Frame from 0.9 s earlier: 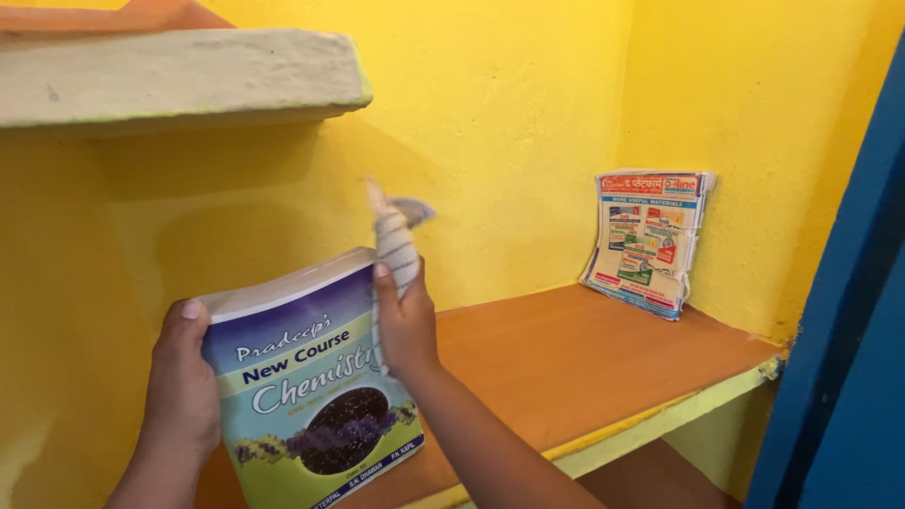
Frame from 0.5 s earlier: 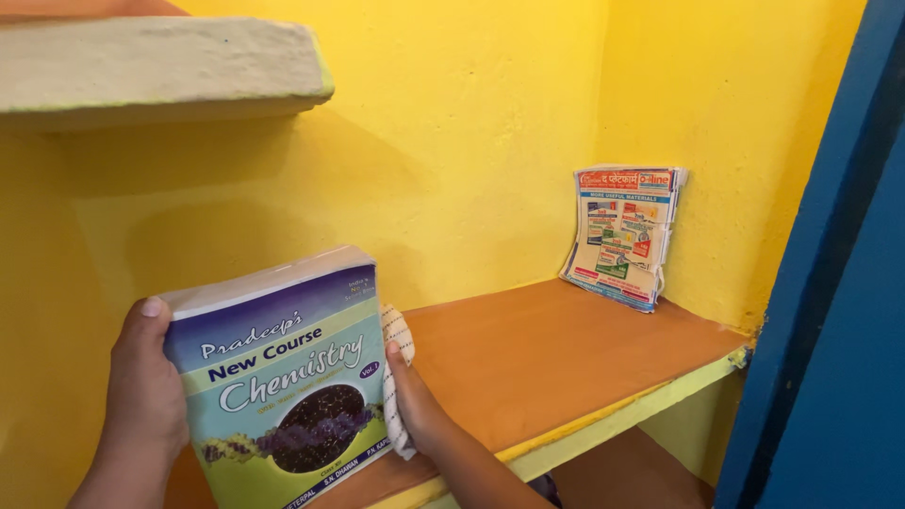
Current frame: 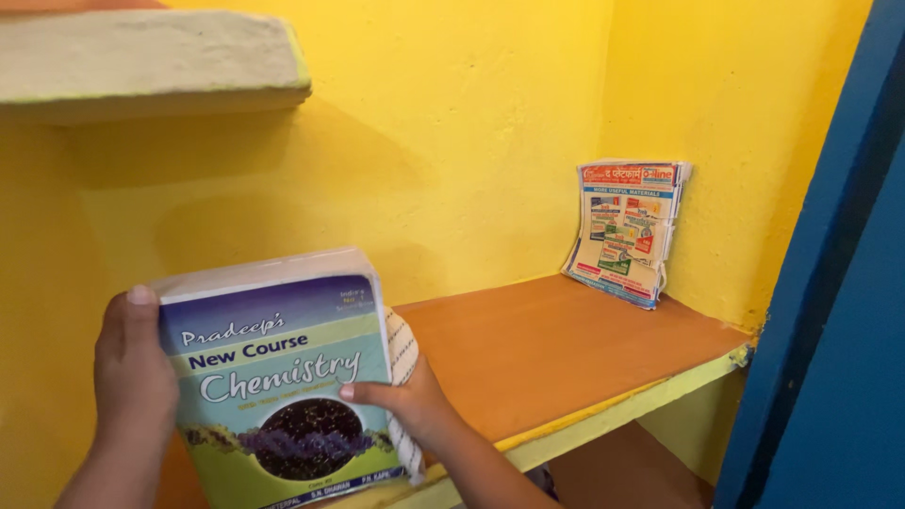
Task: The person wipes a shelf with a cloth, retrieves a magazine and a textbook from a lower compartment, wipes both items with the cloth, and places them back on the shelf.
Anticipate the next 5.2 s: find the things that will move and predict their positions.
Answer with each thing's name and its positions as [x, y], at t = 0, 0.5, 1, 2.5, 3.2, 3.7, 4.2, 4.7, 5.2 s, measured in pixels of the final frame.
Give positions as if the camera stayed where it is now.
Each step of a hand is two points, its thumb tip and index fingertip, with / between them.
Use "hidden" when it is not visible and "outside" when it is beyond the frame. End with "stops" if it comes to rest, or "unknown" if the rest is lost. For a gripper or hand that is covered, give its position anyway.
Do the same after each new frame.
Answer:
thick chemistry textbook: [280, 382] [273, 360] [172, 391] [269, 433] [266, 416] [266, 379] [275, 392] [327, 372] [530, 231]
white striped cloth: [403, 375] [353, 373] [218, 420] [232, 292] [293, 297] [302, 415] [390, 378] [391, 355] [392, 324]
left hand: [139, 296]/[158, 302] [338, 341]/[224, 317] [195, 355]/[90, 364] [213, 383]/[181, 344] [189, 363]/[168, 321] [183, 366]/[165, 321] [174, 392]/[145, 355] [238, 358]/[226, 305] [512, 248]/[466, 202]
right hand: [343, 394]/[357, 338] [291, 422]/[346, 358] [167, 503]/[197, 408] [237, 319]/[236, 272] [277, 351]/[301, 280] [339, 446]/[327, 403] [352, 301]/[363, 298] [414, 386]/[395, 345] [555, 247]/[566, 235]

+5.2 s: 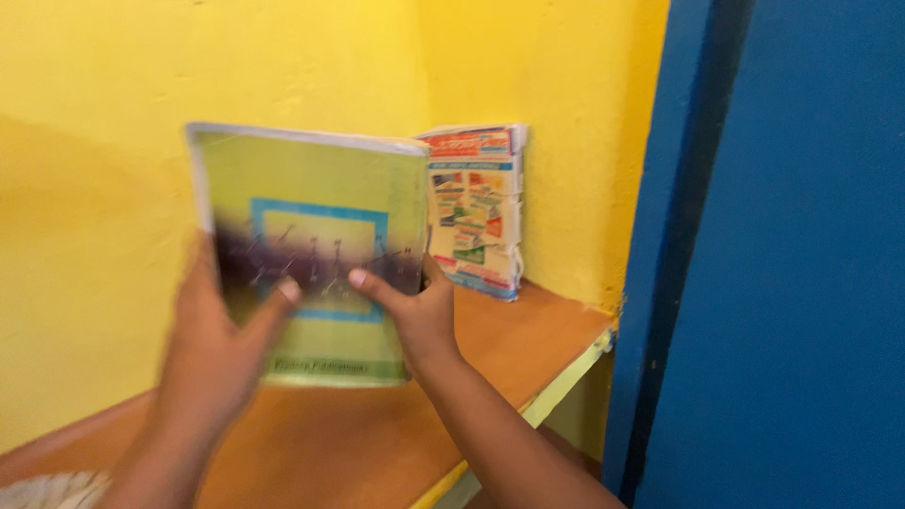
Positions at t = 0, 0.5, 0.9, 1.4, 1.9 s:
thick chemistry textbook: [318, 257] [433, 248] [443, 229] stops
left hand: [292, 290]/[206, 231] [449, 353]/[406, 292] [465, 317]/[423, 276] [463, 312]/[426, 273] [457, 328]/[431, 293]
right hand: [355, 278]/[377, 251] [439, 244]/[473, 245] [444, 245]/[492, 225] [456, 261]/[475, 228] [444, 266]/[474, 219]

